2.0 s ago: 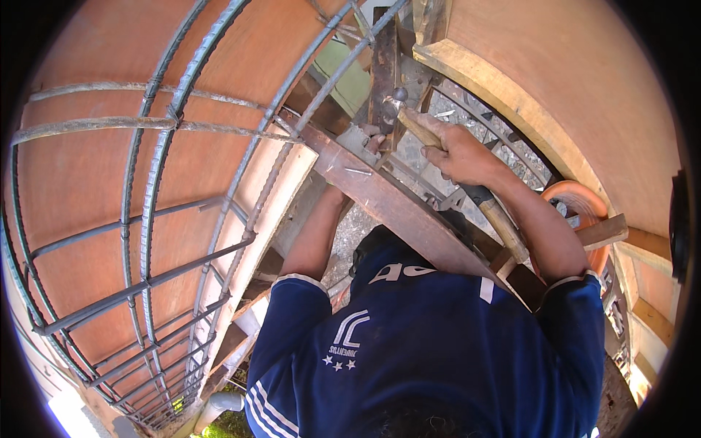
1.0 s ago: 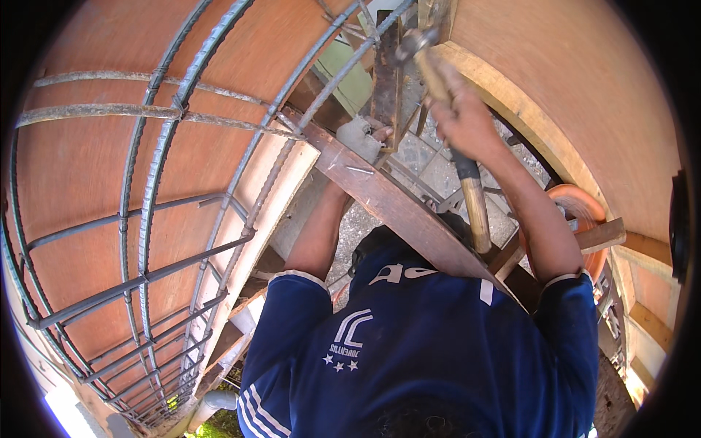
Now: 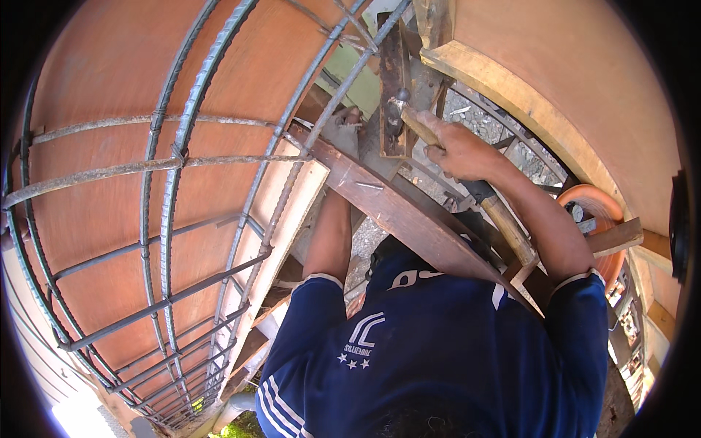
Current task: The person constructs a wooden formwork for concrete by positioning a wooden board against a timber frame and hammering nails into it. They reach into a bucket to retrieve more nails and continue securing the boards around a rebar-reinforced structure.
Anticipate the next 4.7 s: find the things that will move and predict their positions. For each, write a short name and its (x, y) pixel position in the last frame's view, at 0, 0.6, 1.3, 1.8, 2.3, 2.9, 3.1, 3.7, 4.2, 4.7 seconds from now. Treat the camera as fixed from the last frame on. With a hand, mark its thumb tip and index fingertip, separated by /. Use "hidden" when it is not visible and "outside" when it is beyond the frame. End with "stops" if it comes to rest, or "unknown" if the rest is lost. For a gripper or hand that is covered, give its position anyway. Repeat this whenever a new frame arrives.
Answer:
ball-peen hammer with wooden handle: (464, 174) (499, 114) (480, 179) (480, 172) (475, 164) (471, 178) (476, 170) (458, 154) (448, 135) (432, 143)
short weathered timber block with nails: (394, 82) (393, 88) (397, 82) (392, 83) (392, 81) (392, 82) (390, 83) (391, 84) (380, 104) (387, 102)
left hand: (357, 109)/(359, 112) (411, 95)/(391, 96) (413, 97)/(390, 95) (404, 96)/(388, 96) (409, 97)/(384, 98) (407, 100)/(391, 97) (407, 99)/(390, 99) (404, 108)/(383, 104) (369, 121)/(375, 112) (370, 115)/(382, 109)
right hand: (431, 149)/(416, 111) (468, 84)/(467, 23) (441, 151)/(418, 114) (441, 141)/(421, 97) (443, 142)/(432, 99) (434, 151)/(412, 110) (445, 150)/(423, 106) (435, 130)/(439, 127) (426, 114)/(433, 101) (419, 121)/(429, 98)

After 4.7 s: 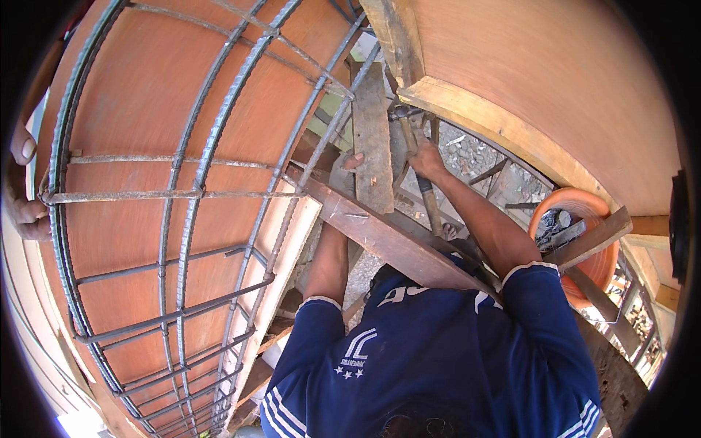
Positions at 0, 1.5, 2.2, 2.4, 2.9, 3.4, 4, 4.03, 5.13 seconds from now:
ball-peen hammer with wooden handle: (422, 175) (415, 191) (415, 191) (415, 191) (415, 191) (415, 191) (415, 191) (415, 191) (416, 175)
short weathered timber block with nails: (371, 140) (425, 153) (410, 168) (386, 164) (376, 168) (380, 141) (376, 177) (370, 177) (359, 165)
left hand: (360, 153)/(371, 147) (365, 138)/(393, 139) (348, 201)/(360, 188) (328, 219)/(345, 203) (326, 229)/(349, 213) (376, 211)/(365, 198) (362, 243)/(354, 223) (361, 243)/(356, 226) (356, 225)/(327, 219)
right hand: (408, 155)/(416, 133) (436, 168)/(431, 129) (476, 113)/(475, 118) (458, 128)/(465, 128) (400, 152)/(404, 145) (377, 117)/(407, 82) (371, 154)/(400, 134) (367, 158)/(395, 138) (408, 159)/(424, 141)

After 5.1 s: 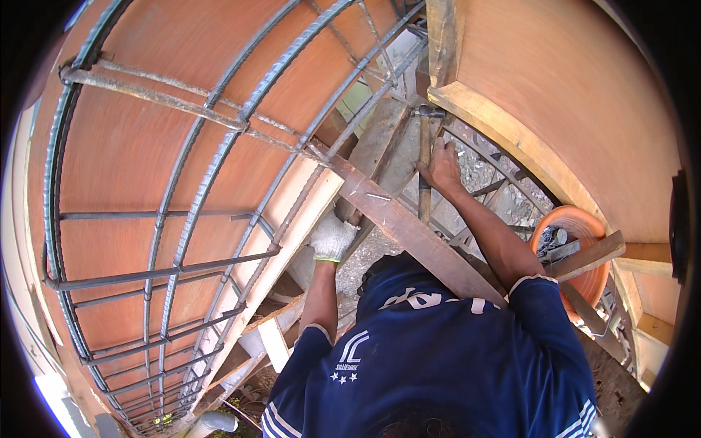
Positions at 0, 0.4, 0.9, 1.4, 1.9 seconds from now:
ball-peen hammer with wooden handle: (425, 175) (452, 188) (441, 191) stops
short weathered timber block with nails: (370, 157) (379, 155) (379, 164) stops
left hand: (358, 215)/(330, 206) (366, 211)/(344, 207) (354, 204)/(354, 199) (347, 198)/(353, 195) (342, 219)/(340, 211)
right hand: (419, 158)/(437, 144) (441, 167)/(455, 165) (424, 176)/(433, 166) (427, 177)/(430, 169) (426, 173)/(426, 171)

